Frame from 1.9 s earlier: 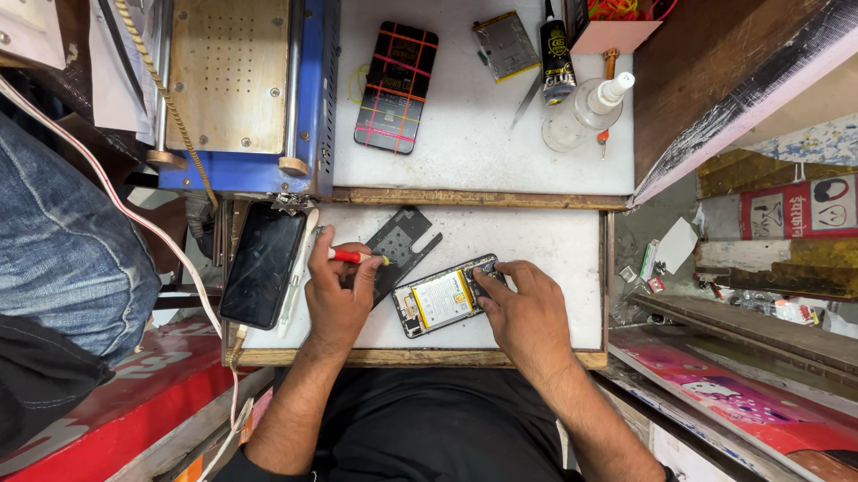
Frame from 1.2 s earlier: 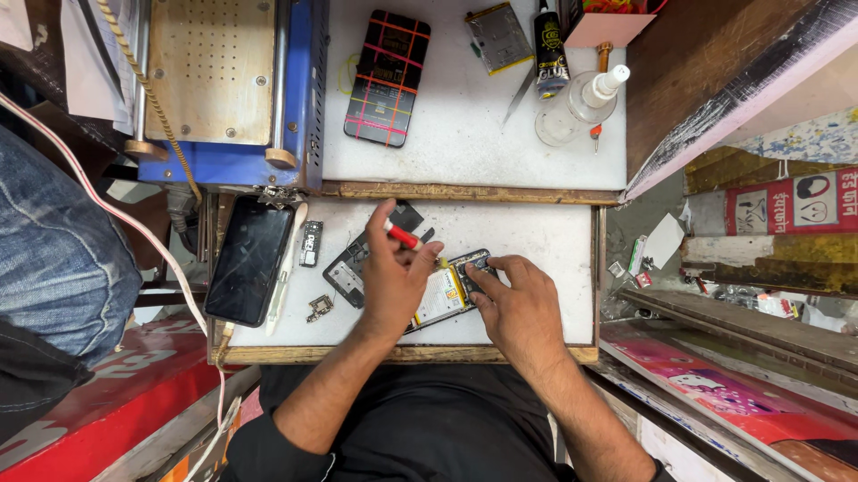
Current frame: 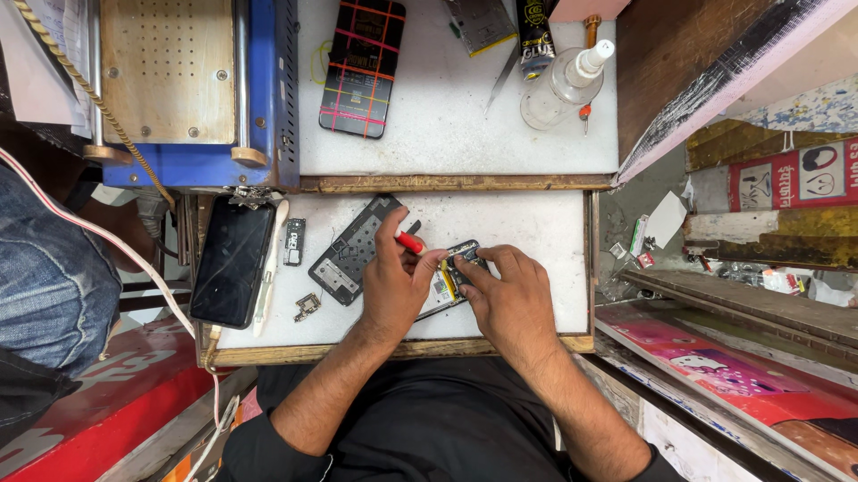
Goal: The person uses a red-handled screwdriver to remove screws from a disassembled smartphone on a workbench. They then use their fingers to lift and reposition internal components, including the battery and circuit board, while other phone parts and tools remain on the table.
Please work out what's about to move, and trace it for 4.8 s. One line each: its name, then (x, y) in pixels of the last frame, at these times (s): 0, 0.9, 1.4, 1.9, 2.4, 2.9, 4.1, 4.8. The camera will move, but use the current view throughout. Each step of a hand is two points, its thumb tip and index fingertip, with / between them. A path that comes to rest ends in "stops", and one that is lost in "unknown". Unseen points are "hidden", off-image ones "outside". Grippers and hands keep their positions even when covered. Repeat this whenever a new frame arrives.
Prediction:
red-handled screwdriver: (417, 248) (413, 256) hidden hidden hidden hidden (324, 213) (392, 241)
left hand: (441, 254)/(402, 212) (439, 264)/(400, 226) (459, 279)/(463, 271) (439, 283)/(477, 267) (459, 289)/(480, 268) (458, 290)/(489, 275) (338, 217)/(290, 184) (410, 247)/(365, 204)
right hand: (464, 291)/(459, 259) (461, 276)/(460, 262) (462, 277)/(465, 265) (468, 278)/(470, 262) stops

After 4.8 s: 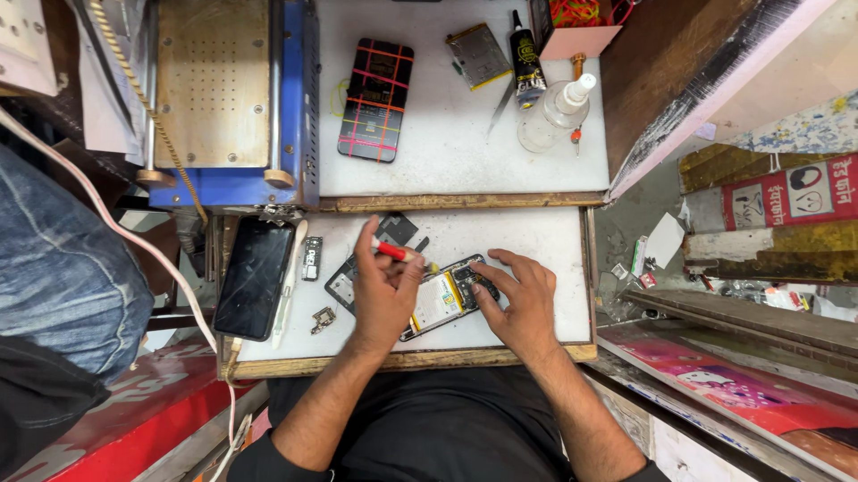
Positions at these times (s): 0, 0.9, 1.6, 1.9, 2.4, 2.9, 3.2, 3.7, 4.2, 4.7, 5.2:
red-handled screwdriver: (401, 254) (452, 286) (425, 277) (411, 264) (417, 264) (419, 269) hidden hidden hidden hidden hidden
left hand: (418, 260)/(376, 221) (466, 294)/(443, 259) (443, 276)/(415, 249) (426, 266)/(394, 237) (434, 266)/(405, 239) (435, 269)/(412, 246) (448, 274)/(446, 257) (457, 275)/(474, 249) (452, 265)/(464, 244) stops
right hand: (476, 289)/(476, 265) (474, 300)/(480, 293) (468, 296)/(474, 269) (472, 290)/(472, 270) (472, 290)/(472, 268) (472, 289)/(472, 268) stops

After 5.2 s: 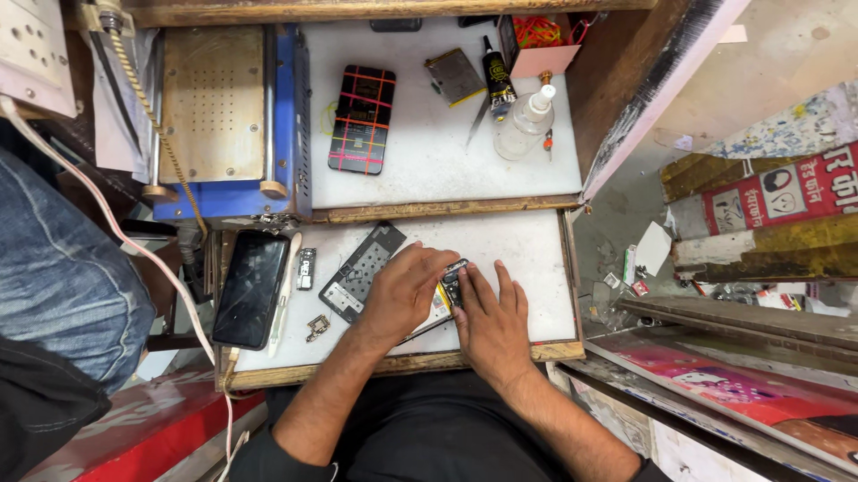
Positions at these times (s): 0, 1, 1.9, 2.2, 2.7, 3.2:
red-handled screwdriver: hidden (371, 327) (388, 340) (389, 340) (408, 328) (411, 332)
left hand: (442, 271)/(457, 248) (377, 330)/(373, 311) (398, 342)/(394, 325) (396, 344)/(393, 325) (415, 335)/(409, 317) (417, 340)/(410, 322)
right hand: (458, 311)/(464, 271) outside/(590, 473) (545, 436)/(528, 435) (503, 336)/(497, 327) (472, 315)/(472, 282) (476, 324)/(475, 298)

